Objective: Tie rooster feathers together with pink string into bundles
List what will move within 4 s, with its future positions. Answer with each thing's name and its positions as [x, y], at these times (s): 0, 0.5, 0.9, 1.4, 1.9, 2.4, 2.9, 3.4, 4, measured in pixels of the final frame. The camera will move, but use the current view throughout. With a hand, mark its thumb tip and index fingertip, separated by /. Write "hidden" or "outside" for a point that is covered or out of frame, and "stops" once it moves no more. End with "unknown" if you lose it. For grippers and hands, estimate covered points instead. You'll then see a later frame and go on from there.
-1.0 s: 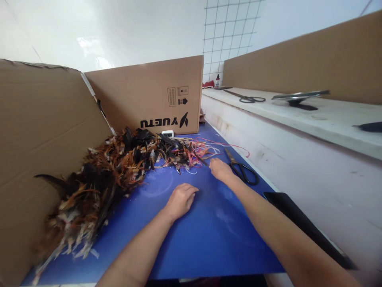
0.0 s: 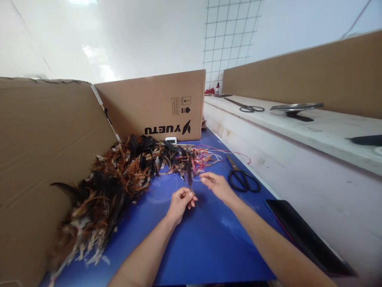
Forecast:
dark narrow rooster feather: [190, 172] [180, 171] [183, 172] [190, 170] [203, 180] [202, 180] [202, 176] [198, 180] [199, 180]
brown dark-tipped rooster feather: hidden [208, 168] [206, 176] [214, 185] [207, 177] [206, 178] [211, 180] [216, 181] [216, 184]
left hand: [193, 192]/[193, 196] [185, 186]/[185, 189] [186, 188]/[187, 191] [193, 188]/[193, 191] [205, 196]/[202, 198] [206, 195]/[204, 199] [206, 195]/[204, 198] [204, 193]/[201, 196] [207, 194]/[204, 198]
right hand: [203, 178]/[200, 178] [212, 171]/[207, 170] [214, 182]/[209, 181] [219, 190]/[220, 185] [208, 182]/[213, 179] [209, 184]/[214, 181] [204, 189]/[205, 195] [205, 189]/[203, 191] [203, 192]/[202, 195]

